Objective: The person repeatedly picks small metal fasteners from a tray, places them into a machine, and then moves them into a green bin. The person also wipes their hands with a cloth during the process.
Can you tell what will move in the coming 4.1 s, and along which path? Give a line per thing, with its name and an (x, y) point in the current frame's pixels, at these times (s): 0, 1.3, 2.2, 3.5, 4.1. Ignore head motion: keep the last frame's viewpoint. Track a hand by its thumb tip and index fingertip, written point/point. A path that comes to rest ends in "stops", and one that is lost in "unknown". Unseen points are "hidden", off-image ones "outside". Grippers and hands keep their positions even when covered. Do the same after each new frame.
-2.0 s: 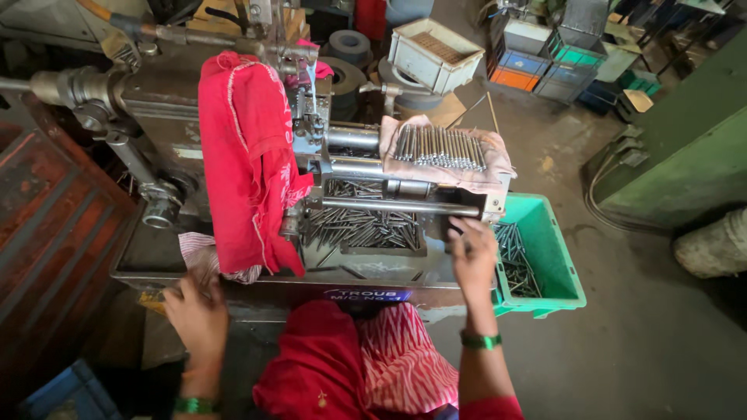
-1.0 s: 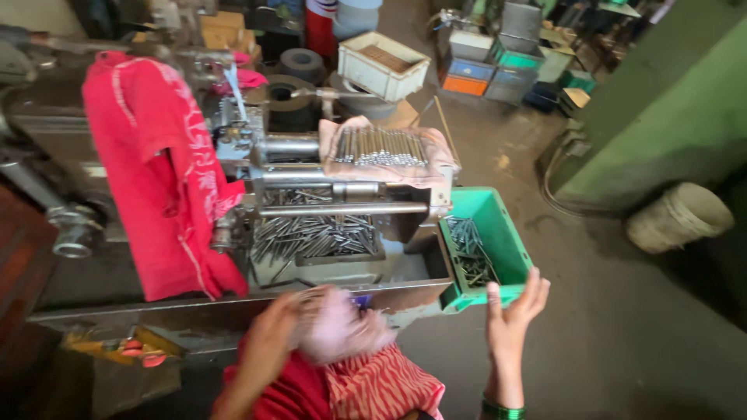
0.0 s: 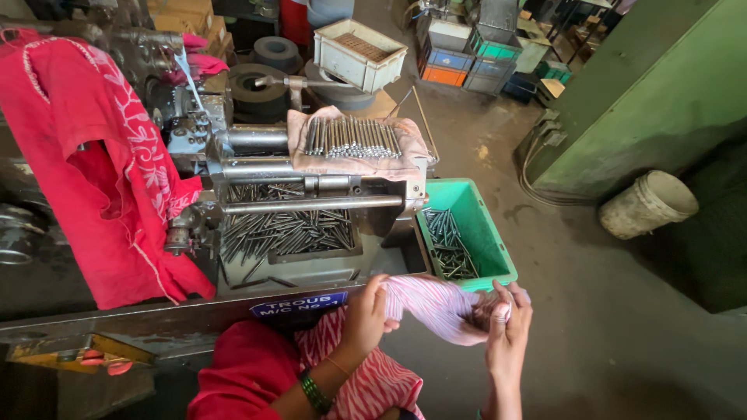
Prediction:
pink and white striped cloth: (441, 308) (438, 334) (410, 324) (373, 306) (318, 306)
left hand: (383, 290)/(390, 280) (417, 308)/(426, 291) (425, 353)/(429, 331) (367, 299)/(367, 278) (316, 300)/(303, 279)
right hand: (504, 305)/(500, 290) (428, 335)/(430, 295) (412, 326)/(414, 309) (402, 329)/(371, 304) (437, 300)/(394, 268)

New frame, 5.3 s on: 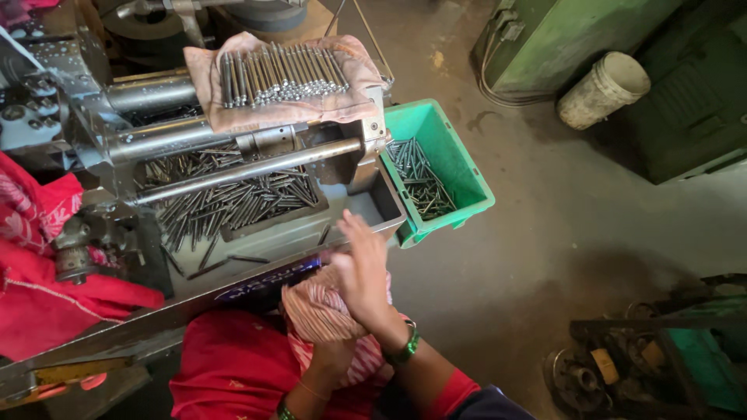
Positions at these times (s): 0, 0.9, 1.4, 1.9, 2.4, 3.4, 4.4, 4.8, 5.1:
pink and white striped cloth: (322, 308) (321, 309) (2, 380) outside outside outside stops
steel pin: hidden hidden hidden hidden hidden (69, 68) (70, 55) (47, 56) hidden
left hand: (360, 315)/(332, 278) (339, 309)/(333, 292) (36, 335)/outside (41, 305)/(1, 295) (43, 280)/outside (39, 280)/(1, 275) (29, 282)/outside (28, 283)/outside (24, 282)/outside
right hand: (335, 258)/(339, 223) (307, 277)/(300, 256) (301, 141)/(296, 122) (293, 37)/(300, 35) (174, 43)/(173, 39) (65, 66)/(57, 66) (92, 40)/(84, 43) (77, 40)/(68, 51) (63, 34)/(47, 50)

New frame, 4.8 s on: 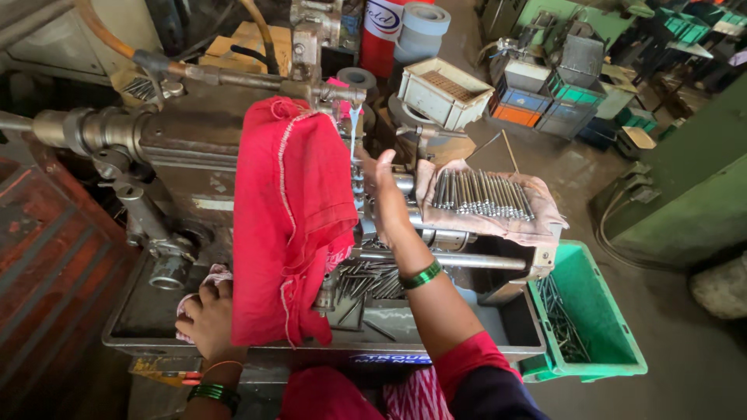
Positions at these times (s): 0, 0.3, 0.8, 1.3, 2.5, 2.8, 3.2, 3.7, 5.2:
pink and white striped cloth: (205, 294) (205, 292) (205, 292) (205, 296) (204, 302) (206, 317) stops
steel pin: hidden hidden hidden (438, 191) (462, 290) hidden hidden hidden hidden
left hand: (237, 299)/(222, 286) (237, 298)/(220, 284) (239, 295)/(221, 281) (239, 294)/(219, 279) (245, 311)/(217, 298) (249, 356)/(237, 344) (406, 351)/(409, 342) (406, 335)/(399, 330) (372, 300)/(377, 299)
right hand: (392, 157)/(361, 155) (384, 152)/(351, 153) (443, 171)/(457, 163) (443, 179)/(448, 171) (450, 310)/(449, 307) (448, 310)/(448, 304) (449, 313)/(448, 311) (444, 312)/(444, 311) (434, 318)/(434, 308)

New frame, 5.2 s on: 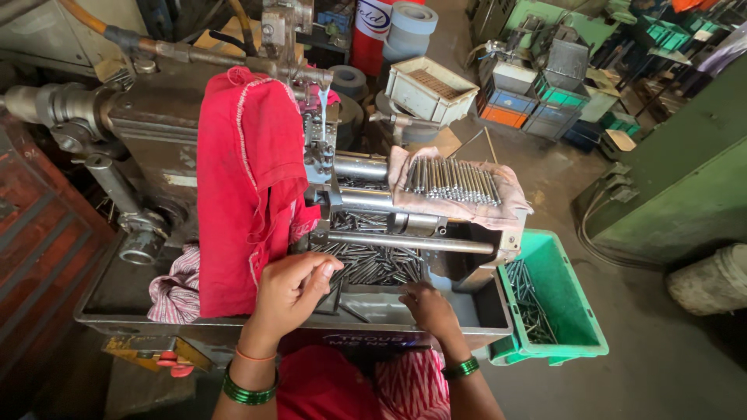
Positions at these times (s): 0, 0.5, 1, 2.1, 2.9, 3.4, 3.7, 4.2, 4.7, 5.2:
steel pin: hidden hidden hidden hidden hidden hidden hidden hidden (415, 278) (391, 194)
left hand: (329, 266)/(335, 265) (333, 267)/(338, 265) (342, 268)/(340, 267) (335, 275)/(333, 273) (341, 274)/(338, 272) (342, 273)/(339, 273) stops
right hand: (403, 298)/(403, 289) (403, 300)/(406, 290) (403, 299)/(405, 290) (404, 297)/(398, 292) (407, 296)/(402, 293) (407, 298)/(402, 294) (405, 299)/(400, 294) (409, 296)/(403, 292) (414, 293)/(418, 279) (384, 209)/(385, 208)

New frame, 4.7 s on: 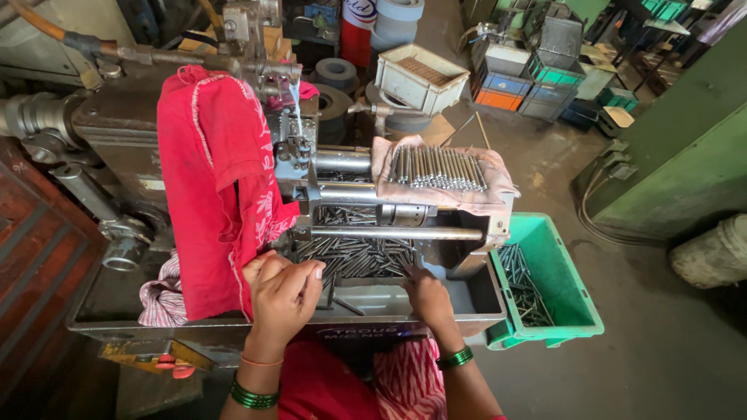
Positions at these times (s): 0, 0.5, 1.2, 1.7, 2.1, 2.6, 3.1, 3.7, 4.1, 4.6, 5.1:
steel pin: (405, 267) (371, 184) hidden hidden (319, 160) (313, 166) (321, 160) (329, 150) (335, 143) (305, 135) hidden
left hand: (321, 266)/(318, 267) (319, 261)/(315, 262) (314, 264)/(311, 261) (315, 267)/(315, 263) (315, 273)/(315, 268) (313, 276)/(313, 272) stops
right hand: (404, 283)/(408, 268) (364, 200)/(365, 199) (313, 131)/(311, 137) (315, 126)/(312, 134) (309, 135)/(312, 145) (304, 137)/(299, 143) (295, 134)/(299, 144) (297, 134)/(298, 140) (345, 122)/(344, 139) (329, 133)/(320, 130) (318, 126)/(301, 127)

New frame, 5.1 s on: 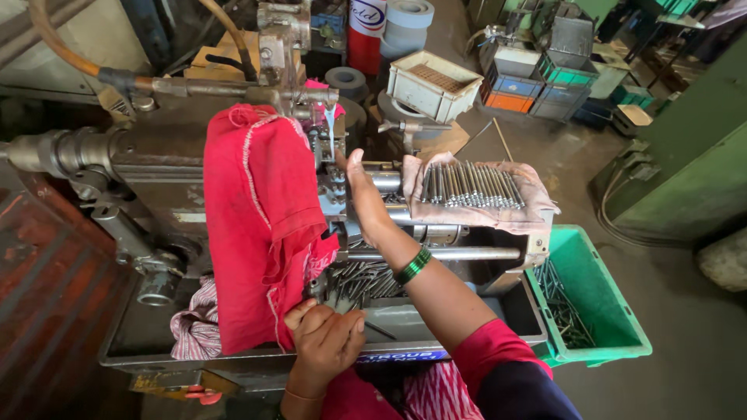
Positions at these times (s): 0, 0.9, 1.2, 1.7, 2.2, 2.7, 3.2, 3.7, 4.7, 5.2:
left hand: (361, 316)/(360, 313) (367, 312)/(367, 309) (367, 311)/(366, 309) (367, 309)/(367, 310) (369, 310)/(366, 309) (374, 315)/(374, 303) (373, 315)/(373, 300) (365, 323)/(370, 309) (366, 321)/(367, 319) (369, 317)/(368, 316)
right hand: (359, 153)/(335, 151) (379, 175)/(342, 163) (377, 175)/(341, 163) (383, 171)/(342, 162) (379, 173)/(341, 162) (378, 176)/(343, 163) (375, 176)/(343, 163) (375, 179)/(341, 166) (396, 194)/(395, 194) (431, 168)/(446, 164)

